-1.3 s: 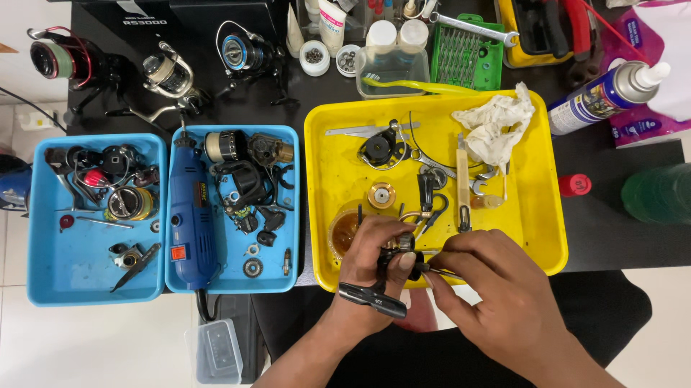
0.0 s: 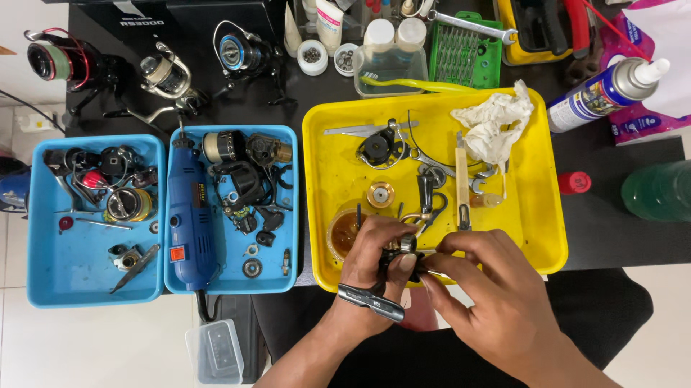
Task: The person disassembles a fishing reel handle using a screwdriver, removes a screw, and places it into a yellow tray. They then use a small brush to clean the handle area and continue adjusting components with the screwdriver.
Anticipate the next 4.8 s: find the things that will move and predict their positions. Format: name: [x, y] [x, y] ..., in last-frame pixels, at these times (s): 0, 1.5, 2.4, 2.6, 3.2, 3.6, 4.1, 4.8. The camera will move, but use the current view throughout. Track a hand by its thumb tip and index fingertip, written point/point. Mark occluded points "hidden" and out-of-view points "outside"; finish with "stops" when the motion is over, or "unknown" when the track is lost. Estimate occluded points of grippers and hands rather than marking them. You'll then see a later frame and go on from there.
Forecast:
black fishing reel body with gold handle: [397, 264] [411, 275] [410, 271] [408, 268] [413, 274] [413, 275] [412, 271] [413, 263]
small metal bearing sleeve: hidden [459, 272] [424, 285] hidden hidden hidden hidden hidden
left hand: [409, 255]/[412, 228] [405, 253]/[431, 239] [411, 243]/[442, 241] [411, 239]/[442, 240] [406, 253]/[442, 242] [410, 292]/[446, 245] [414, 282]/[440, 239] [423, 274]/[434, 225]
right hand: [422, 275]/[430, 262] [466, 274]/[465, 255] [420, 290]/[426, 271] [420, 284]/[423, 265] [443, 296]/[453, 265] [449, 291]/[441, 274] [432, 301]/[434, 275] [441, 286]/[442, 265]

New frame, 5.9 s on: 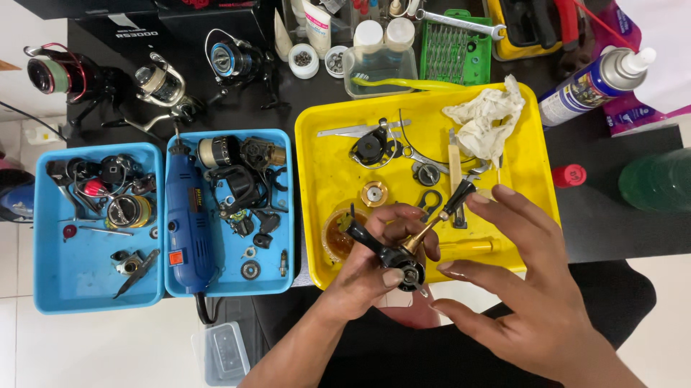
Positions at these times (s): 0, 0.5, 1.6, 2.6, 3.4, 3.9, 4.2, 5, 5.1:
black fishing reel body with gold handle: [403, 266] [399, 268] [392, 257] [312, 207] [310, 205] [310, 206] [310, 204] [308, 223] [310, 223]
left hand: [396, 273]/[418, 216] [394, 257]/[420, 221] [401, 275]/[407, 216] [298, 190]/[308, 151] [291, 191]/[308, 151] [291, 194]/[309, 151] [286, 196]/[305, 150] [295, 224]/[299, 174] [299, 225]/[302, 177]
right hand: [433, 301]/[448, 272] [428, 313]/[427, 291] [416, 277]/[424, 261] [450, 183]/[454, 170] [460, 179]/[461, 168] [458, 180]/[457, 168] [453, 184]/[454, 171] [446, 190]/[449, 174] [447, 191]/[451, 174]

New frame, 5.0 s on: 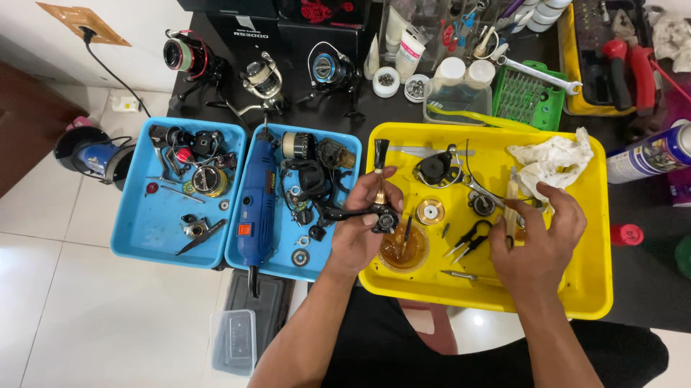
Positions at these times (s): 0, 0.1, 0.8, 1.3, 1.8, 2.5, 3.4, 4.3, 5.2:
left hand: [371, 216]/[383, 174] [374, 218]/[385, 177] [379, 219]/[390, 177] [380, 212]/[392, 176] [378, 218]/[397, 164] [373, 220]/[386, 166] [354, 217]/[367, 157] [364, 218]/[371, 178] [369, 219]/[379, 161]
right hand: [506, 217]/[513, 203] [506, 218]/[514, 203] [505, 215]/[511, 202] [517, 214]/[520, 201] [529, 213]/[529, 202] [513, 217]/[519, 205] [426, 250]/[423, 258] [462, 246]/[462, 235] [502, 239]/[493, 227]

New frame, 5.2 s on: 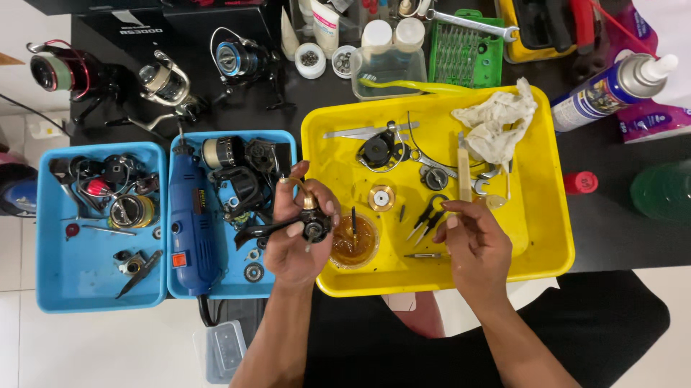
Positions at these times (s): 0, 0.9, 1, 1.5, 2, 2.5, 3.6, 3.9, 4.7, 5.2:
black fishing reel body with gold handle: [313, 224] [350, 230] [353, 230] [359, 234] [357, 234] [356, 237] [359, 245] [363, 248] stops
left hand: [301, 232]/[303, 162] [362, 228]/[354, 174] [366, 230]/[355, 174] [371, 235]/[360, 176] [370, 237]/[354, 178] [371, 242]/[352, 179] [371, 263]/[320, 181] [379, 265]/[318, 189] [385, 268]/[316, 190] [385, 267]/[315, 192]
right hand: [454, 219]/[444, 209] [382, 238]/[385, 229] [390, 232]/[388, 230] [394, 235]/[403, 243] [389, 247]/[399, 242] [387, 249]/[394, 239] [401, 256]/[395, 246] [397, 257]/[407, 257] [396, 264]/[413, 264] [401, 262]/[413, 263]

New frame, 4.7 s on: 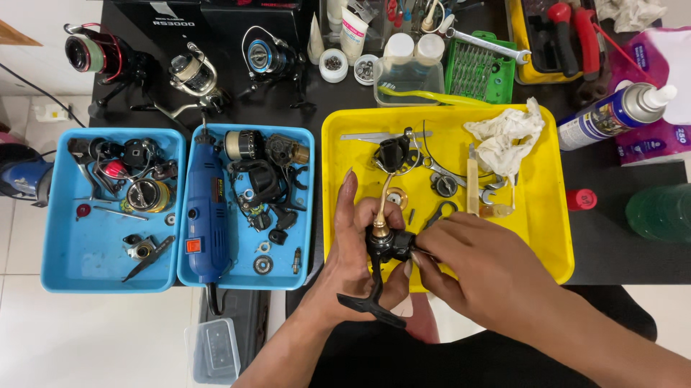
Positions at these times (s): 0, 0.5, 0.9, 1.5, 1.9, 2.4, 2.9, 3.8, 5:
black fishing reel body with gold handle: [385, 244] [386, 243] [386, 243] [386, 242] [384, 239] [385, 237] [344, 201] stops
small oil bottle: [496, 210] [496, 210] [496, 210] [496, 210] [496, 210] [496, 210] hidden hidden [535, 201]
left hand: [406, 260]/[352, 180] [408, 259]/[352, 181] [407, 260]/[349, 182] [406, 259]/[350, 178] [405, 256]/[348, 177] [407, 251]/[353, 171] [331, 180]/[338, 139] [321, 178]/[339, 139] [318, 178]/[335, 141]
right hand: [415, 258]/[431, 259] [419, 257]/[430, 259] [418, 256]/[425, 255] [415, 257]/[423, 254] [417, 256]/[427, 250] [416, 253]/[429, 253] [465, 203]/[469, 191] [522, 183]/[540, 171] [507, 209]/[542, 188]

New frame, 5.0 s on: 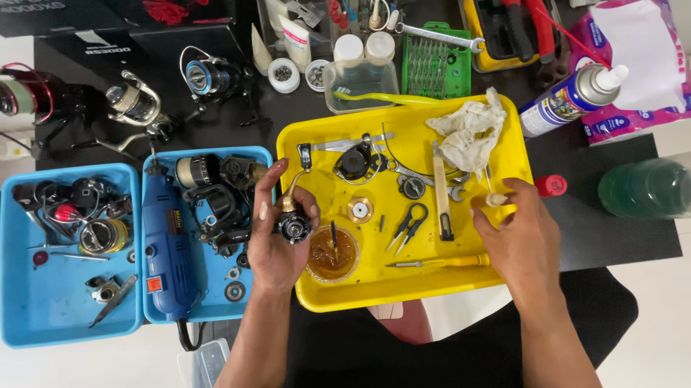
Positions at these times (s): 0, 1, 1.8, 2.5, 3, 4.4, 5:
black-handled snips: [408, 225] [408, 225] [420, 244] stops
round black drag knob: [412, 188] [390, 204] [395, 207] stops
cream utility knife: [441, 192] [441, 192] [441, 192] [428, 152] hidden [440, 148] hidden
silver open-end wrench: [422, 177] [422, 177] [422, 177] [410, 172] [421, 155] [407, 147] [407, 147]
black ring cap: [378, 163] [378, 163] [378, 163] [378, 163] [378, 163] [381, 166] [402, 177]
right hand: [472, 210]/[505, 184] [389, 218]/[386, 181] [435, 240]/[423, 222] [416, 186]/[431, 183] [425, 175]/[435, 161] [383, 180]/[388, 157] [402, 194]/[408, 169]

